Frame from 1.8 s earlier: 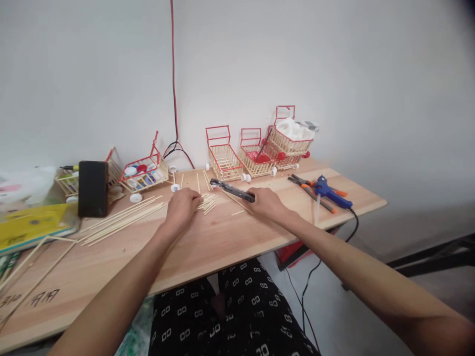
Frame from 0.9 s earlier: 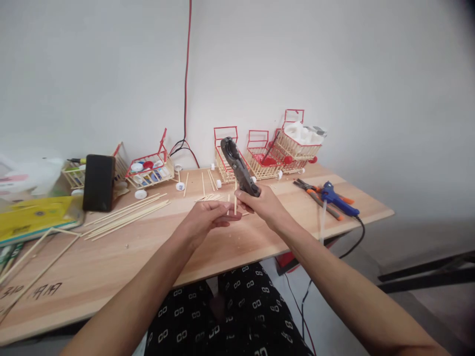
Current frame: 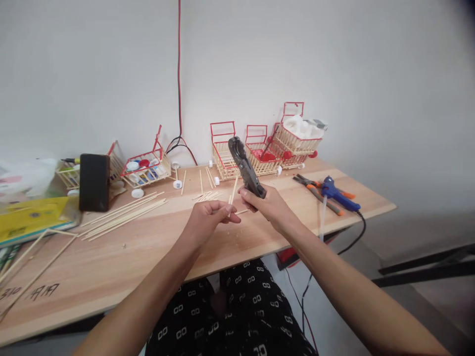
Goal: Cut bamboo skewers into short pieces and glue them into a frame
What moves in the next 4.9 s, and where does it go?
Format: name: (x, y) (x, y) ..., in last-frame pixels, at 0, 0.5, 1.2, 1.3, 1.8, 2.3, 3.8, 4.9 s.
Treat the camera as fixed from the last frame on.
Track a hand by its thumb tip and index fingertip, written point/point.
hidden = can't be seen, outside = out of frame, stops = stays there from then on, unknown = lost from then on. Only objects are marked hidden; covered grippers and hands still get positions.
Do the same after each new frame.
black cutting pliers: (246, 168) (240, 176) (246, 175) (257, 175) (276, 215) (264, 212) (263, 215) (266, 196)
bamboo skewer: (234, 194) (240, 199) (240, 196) (236, 191) (244, 185) (249, 193) (250, 197) (244, 182)
short bamboo piece: (230, 204) (233, 204) (237, 204) (232, 202) (237, 205) (242, 207) (243, 212) hidden
left hand: (236, 206)/(238, 212) (242, 209)/(245, 218) (242, 211)/(243, 218) (237, 209)/(238, 216) (241, 212)/(243, 220) (246, 214)/(247, 223) (247, 220)/(246, 229) (203, 200)/(204, 207)
right hand: (239, 192)/(241, 196) (237, 199)/(240, 205) (243, 196)/(246, 201) (254, 196)/(258, 202) (285, 222)/(278, 233) (275, 219)/(273, 233) (267, 221)/(283, 236) (271, 197)/(271, 218)

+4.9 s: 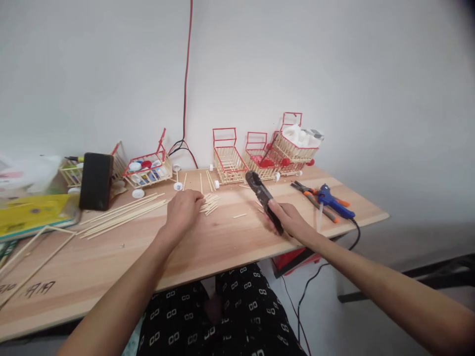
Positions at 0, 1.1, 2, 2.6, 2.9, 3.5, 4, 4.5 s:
black cutting pliers: (264, 201) (254, 192) (239, 187) (255, 180) (253, 180) (248, 181) (243, 187) (273, 216)
bamboo skewer: (244, 187) hidden (235, 201) (241, 205) (240, 205) (238, 207) (239, 207) (232, 199)
short bamboo piece: hidden (200, 195) (231, 205) (239, 210) (237, 212) (236, 215) (236, 212) (229, 210)
left hand: (204, 202)/(203, 210) (204, 195)/(204, 197) (234, 207)/(237, 209) (242, 223)/(244, 222) (238, 220)/(241, 227) (239, 212)/(241, 213) (244, 216)/(242, 224) (233, 216)/(234, 223)
right hand: (269, 202)/(269, 222) (262, 198)/(261, 196) (237, 206)/(237, 207) (241, 197)/(247, 207) (238, 197)/(245, 208) (236, 201)/(240, 207) (240, 208)/(241, 209) (279, 226)/(276, 234)

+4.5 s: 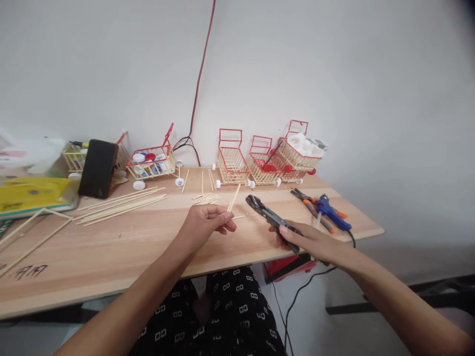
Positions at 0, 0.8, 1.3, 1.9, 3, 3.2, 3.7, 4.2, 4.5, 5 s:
black cutting pliers: (273, 220) (260, 222) (259, 222) (249, 222) (247, 224) (253, 215) (250, 189) (250, 191) (251, 187) (244, 185)
bamboo skewer: (235, 199) (244, 206) (244, 208) (235, 212) hidden hidden hidden hidden hidden hidden
short bamboo piece: (230, 209) (239, 215) (239, 216) (231, 218) (226, 220) (201, 200) (189, 186) (198, 192) (205, 197) (231, 206)
left hand: (235, 215)/(234, 222) (244, 222)/(242, 229) (244, 222)/(243, 231) (232, 224)/(234, 231) (226, 225)/(226, 232) (205, 205)/(203, 211) (190, 193)/(187, 200) (179, 206)/(179, 209) (210, 204)/(203, 208) (237, 209)/(231, 213)
right hand: (279, 229)/(274, 238) (267, 230)/(266, 244) (265, 231)/(275, 247) (250, 226)/(267, 244) (247, 229)/(266, 243) (257, 221)/(268, 240) (255, 194)/(244, 208) (255, 197)/(244, 211) (244, 195)/(238, 204) (233, 199)/(232, 204)

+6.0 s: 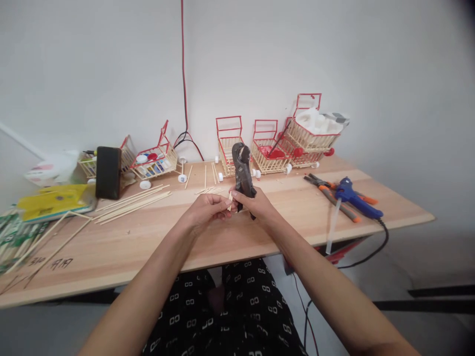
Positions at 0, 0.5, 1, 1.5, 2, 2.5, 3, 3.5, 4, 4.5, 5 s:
black cutting pliers: (243, 177) (242, 176) (228, 185) (231, 183) (226, 188) (253, 169) (255, 170) (256, 172) (243, 177) (247, 177) (251, 175)
short bamboo piece: (229, 205) (226, 198) (224, 200) (225, 195) hidden hidden hidden hidden hidden hidden hidden
bamboo skewer: hidden hidden hidden hidden hidden hidden hidden hidden (179, 196) (234, 203) (238, 195)
left hand: (235, 203)/(234, 210) (231, 199)/(230, 204) (230, 194)/(230, 199) (224, 192)/(224, 199) (217, 193)/(218, 197) (202, 195)/(201, 203) (138, 202)/(139, 205) (120, 221)/(118, 227) (178, 213)/(175, 216) (236, 208)/(237, 214) (237, 212)/(244, 217)
right hand: (230, 192)/(231, 194) (229, 195)/(229, 187) (224, 203)/(225, 184) (224, 203)/(224, 187) (223, 201)/(223, 184) (244, 183)/(242, 176) unknown

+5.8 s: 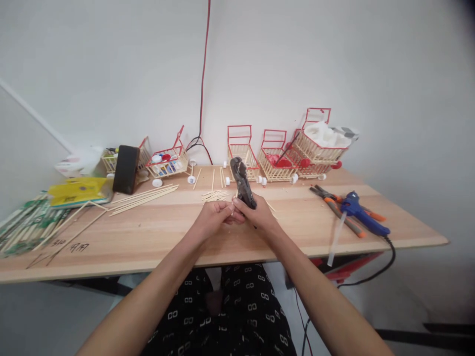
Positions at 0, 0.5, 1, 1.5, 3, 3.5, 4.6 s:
black cutting pliers: (243, 184) (249, 184) (251, 185) (250, 183) (257, 218) (254, 217) (247, 217)
bamboo skewer: (237, 191) (240, 196) (241, 194) (242, 192) (249, 179) (248, 186) (244, 196)
left hand: (240, 206)/(242, 217) (241, 216)/(244, 220) (240, 214)/(243, 221) (243, 206)/(241, 214) (231, 213)/(233, 228) (229, 217)/(227, 229) (226, 217)/(227, 216)
right hand: (235, 201)/(239, 206) (236, 199)/(241, 207) (237, 197)/(242, 208) (238, 198)/(243, 205) (258, 219)/(260, 238) (255, 224)/(268, 243) (247, 221)/(265, 240)

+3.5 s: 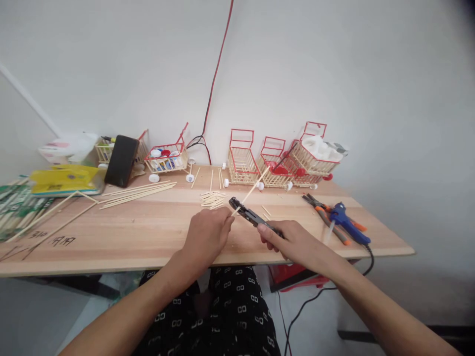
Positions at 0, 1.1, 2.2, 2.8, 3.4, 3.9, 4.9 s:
black cutting pliers: (255, 220) (246, 219) (280, 195) (280, 194) (263, 189) (265, 190) (274, 223)
short bamboo piece: (235, 212) (230, 214) hidden hidden (240, 210) (242, 212) (244, 207)
bamboo skewer: (252, 189) (244, 198) (252, 203) (260, 197) (250, 193) stops
left hand: (231, 218)/(228, 229) (225, 218)/(226, 217) (234, 204)/(231, 207) (247, 207)/(243, 213) (244, 210)/(242, 217) (246, 212)/(245, 219) (247, 215)/(243, 223)
right hand: (258, 227)/(267, 246) (247, 224)/(262, 243) (288, 196)/(267, 210) (282, 197)/(265, 209) (245, 197)/(243, 204) (247, 199)/(247, 211) (274, 222)/(276, 240)

